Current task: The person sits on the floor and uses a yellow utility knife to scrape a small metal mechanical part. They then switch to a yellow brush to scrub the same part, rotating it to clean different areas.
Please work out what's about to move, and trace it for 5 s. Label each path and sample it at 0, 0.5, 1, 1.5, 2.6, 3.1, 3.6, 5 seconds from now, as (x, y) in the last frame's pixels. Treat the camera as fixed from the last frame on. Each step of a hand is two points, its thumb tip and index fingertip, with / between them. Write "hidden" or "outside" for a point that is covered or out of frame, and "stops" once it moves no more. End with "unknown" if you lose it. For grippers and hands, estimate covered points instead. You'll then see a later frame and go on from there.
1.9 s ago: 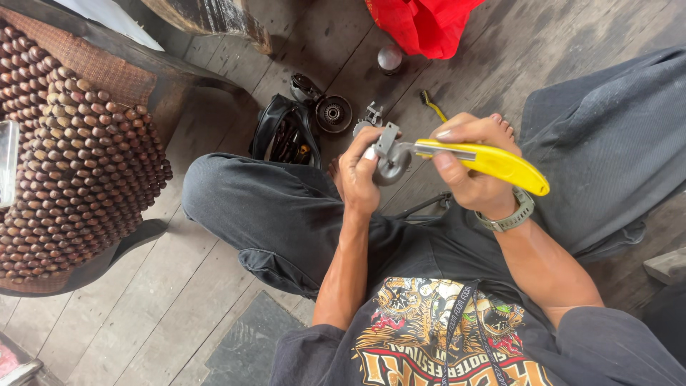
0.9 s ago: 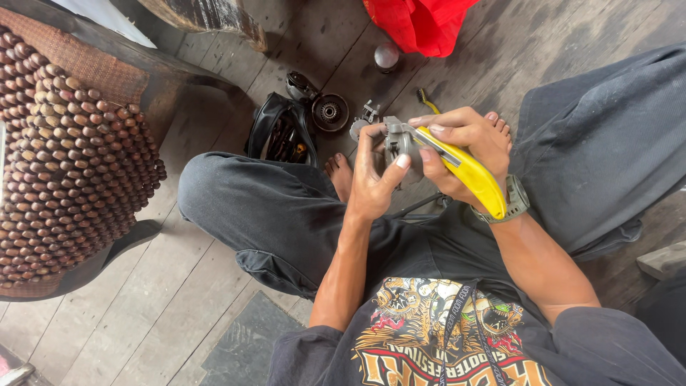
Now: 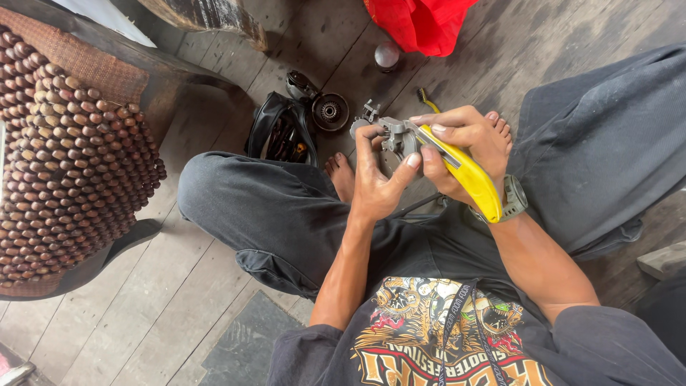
yellow utility knife: (465, 170) (482, 162) (482, 159) (490, 158) (497, 141) stops
left hand: (416, 158)/(388, 133) (420, 160)/(391, 132) (417, 152)/(389, 126) (419, 153)/(398, 129) (417, 159)/(403, 133) (416, 159)/(402, 133) (415, 158)/(402, 133) (394, 158)/(393, 132)
right hand: (420, 157)/(432, 134) (434, 142)/(442, 123) (432, 143)/(440, 126) (440, 144)/(446, 131) (446, 129)/(451, 125) (442, 132)/(447, 126) (441, 133)/(445, 128) (441, 137)/(449, 117)

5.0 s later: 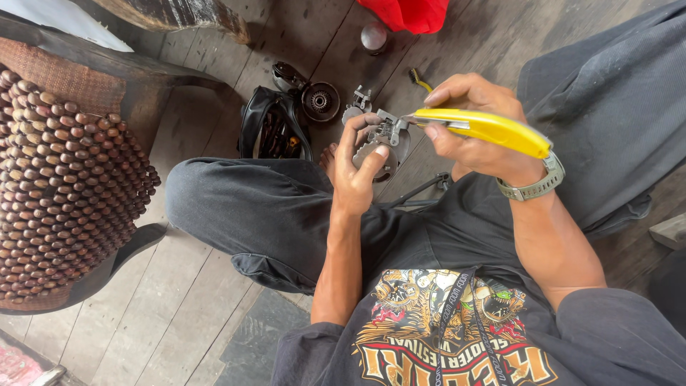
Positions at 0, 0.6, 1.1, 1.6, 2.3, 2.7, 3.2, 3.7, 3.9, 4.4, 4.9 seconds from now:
yellow utility knife: (482, 125) (471, 133) (469, 134) (472, 132) (475, 121) (473, 118) (481, 66) (418, 55) (415, 52) (419, 43) (423, 43)
round metal mechanical part with spring lever: (383, 145) (384, 144) (382, 147) (382, 146) (383, 143) (366, 140) (338, 133) (347, 128) stops
left hand: (381, 149)/(379, 121) (387, 149)/(382, 120) (387, 151)/(382, 121) (386, 149)/(381, 121) (380, 135)/(394, 125) (371, 131)/(379, 119) (319, 124)/(324, 115) (332, 119)/(337, 110) stops
right hand: (428, 124)/(435, 102) (421, 129)/(425, 113) (417, 133)/(422, 118) (421, 126)/(426, 114) (424, 133)/(420, 122) (423, 126)/(417, 112) (458, 66)/(473, 11) (416, 62)/(430, 47) (413, 55)/(418, 45) (409, 42)/(414, 24) (411, 39)/(418, 34)

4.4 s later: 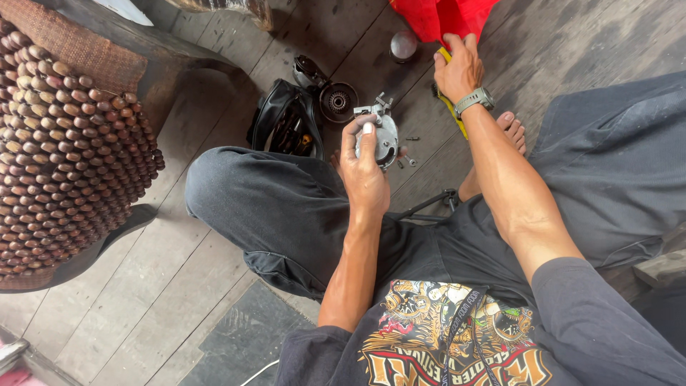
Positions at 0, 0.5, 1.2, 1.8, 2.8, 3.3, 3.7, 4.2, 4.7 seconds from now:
yellow utility knife: (446, 56) (449, 56) (449, 58) (457, 63) (447, 39) (435, 41) (437, 45) (440, 47) (449, 64)
right hand: (437, 54)/(444, 36) (438, 50)/(446, 46) (443, 55)/(447, 50) (444, 63)/(455, 60) (448, 46)/(453, 44) (428, 40)/(443, 50) (432, 41)/(445, 57) (429, 36)/(447, 63) (424, 75)/(436, 83)

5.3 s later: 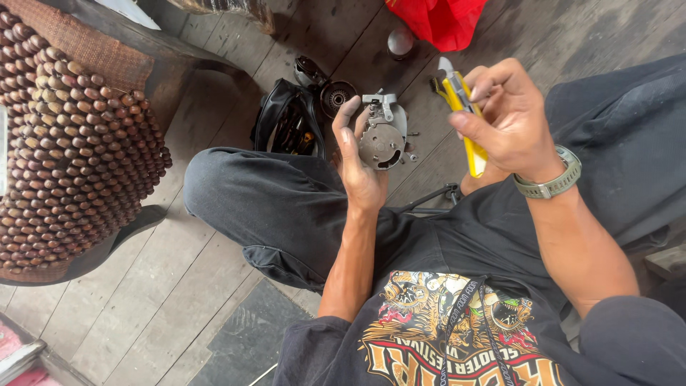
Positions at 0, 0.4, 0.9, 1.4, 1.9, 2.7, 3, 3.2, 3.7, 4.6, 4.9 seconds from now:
yellow utility knife: (462, 112) (494, 118) (509, 105) (491, 160) (498, 158) (488, 165) (478, 180) (476, 186) (477, 193) (479, 179) (474, 172)
round metal mechanical part with spring lever: (383, 136) (394, 141) (400, 141) (393, 144) (399, 157) (393, 142) (391, 142) (391, 144) (392, 151) stops
left hand: (342, 132)/(357, 101) (351, 134)/(376, 96) (374, 131)/(378, 91) (369, 136)/(389, 97) (376, 150)/(411, 109) (364, 134)/(383, 101) (363, 135)/(381, 101) (362, 136)/(381, 101) (368, 144)/(386, 103) (372, 142)/(386, 101) (372, 145)/(380, 103)
right hand: (453, 116)/(482, 99) (500, 110)/(515, 97) (491, 139)/(483, 68) (452, 162)/(447, 136) (455, 170)/(442, 147) (438, 171)/(439, 144) (432, 178)/(435, 153) (428, 187)/(431, 163) (429, 193)/(428, 174) (433, 187)/(431, 166) (428, 181)/(426, 160)

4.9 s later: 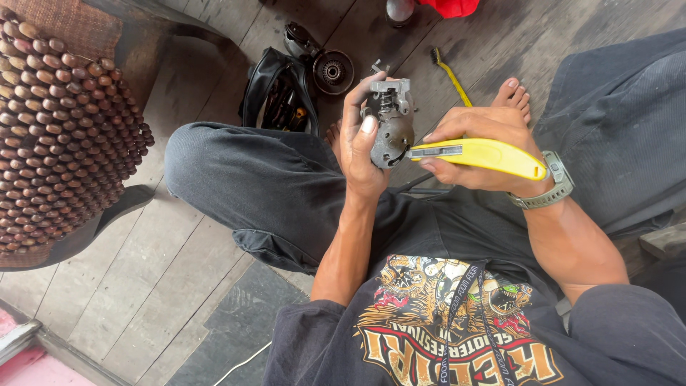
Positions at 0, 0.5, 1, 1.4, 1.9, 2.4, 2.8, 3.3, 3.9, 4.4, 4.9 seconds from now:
yellow utility knife: (478, 153) (479, 141) (483, 136) (494, 124) (499, 84) (530, 99) (512, 134) (512, 135) (518, 139) (534, 131) (513, 127)
round metal mechanical part with spring lever: (391, 129) (389, 130) (389, 130) (384, 128) (375, 115) (380, 120) (388, 130) (391, 132) (402, 133) stops
left hand: (367, 123)/(376, 75) (366, 126)/(371, 76) (375, 131)/(377, 81) (363, 125)/(366, 77) (346, 109)/(363, 72) (349, 108)/(373, 74) (358, 116)/(391, 77) (357, 115)/(410, 82) (370, 113)/(425, 92) (378, 112)/(416, 79) (381, 112)/(415, 88)
right hand: (428, 162)/(426, 139) (429, 154)/(429, 134) (427, 153)/(430, 136) (433, 142)/(441, 139) (457, 97)/(469, 121) (490, 88)/(489, 69) (456, 128)/(458, 111) (460, 117)/(466, 103) (460, 123)/(465, 108) (476, 112)/(482, 95) (455, 114)/(474, 98)

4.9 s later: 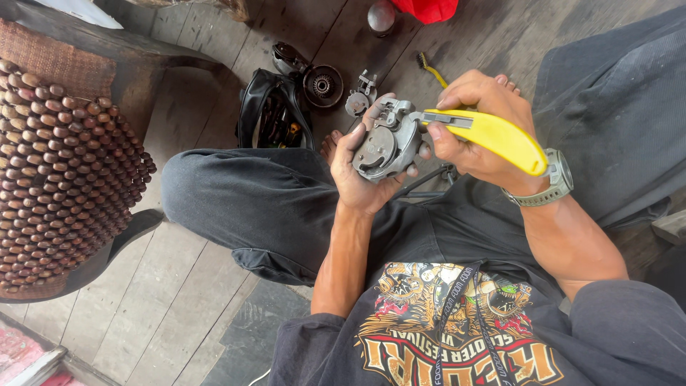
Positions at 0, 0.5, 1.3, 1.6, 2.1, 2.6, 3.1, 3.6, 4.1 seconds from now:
yellow utility knife: (487, 131) (472, 122) (464, 126) (465, 127) (468, 124) (469, 120) (466, 124) (482, 115) (497, 112)
right hand: (429, 122)/(447, 105) (421, 118)/(437, 105) (416, 118)/(428, 105) (414, 120)/(426, 102) (416, 117)/(429, 102) (417, 116)/(431, 101) (416, 119)/(427, 102) (424, 111)/(436, 92) (438, 114)/(438, 99)

